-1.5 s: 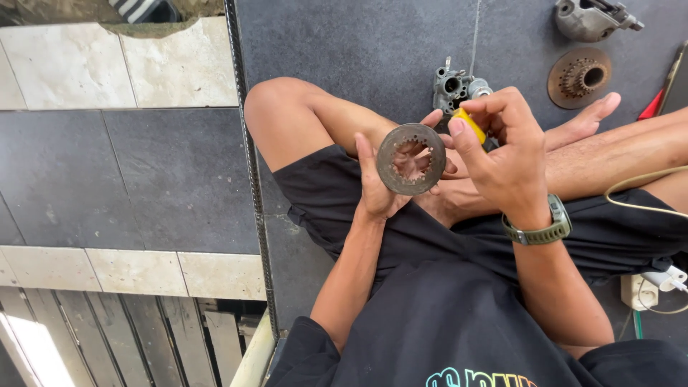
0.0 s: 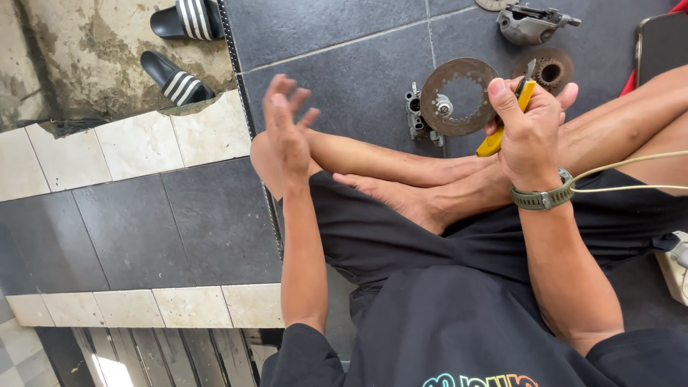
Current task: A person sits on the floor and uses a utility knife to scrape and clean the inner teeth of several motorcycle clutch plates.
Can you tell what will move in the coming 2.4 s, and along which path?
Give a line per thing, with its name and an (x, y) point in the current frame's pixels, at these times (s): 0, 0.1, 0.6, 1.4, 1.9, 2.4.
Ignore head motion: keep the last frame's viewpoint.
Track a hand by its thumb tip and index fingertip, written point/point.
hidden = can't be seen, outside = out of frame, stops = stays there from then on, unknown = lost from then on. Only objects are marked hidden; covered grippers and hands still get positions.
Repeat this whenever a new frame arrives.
round metal clutch plate with inner teeth: (461, 97) (462, 95) (440, 115) (433, 186) (417, 218) (402, 253)
yellow utility knife: (512, 114) (513, 114) (495, 124) (493, 159) (495, 211) (503, 239)
left hand: (277, 100)/(281, 78) (319, 101)/(350, 89) (298, 125)/(328, 97) (428, 191)/(395, 133) (405, 247)/(415, 163) (334, 256)/(397, 185)
right hand: (498, 86)/(500, 97) (499, 85)/(501, 97) (474, 94)/(481, 115) (468, 142)/(467, 161) (482, 188)/(467, 195) (491, 232)/(522, 213)

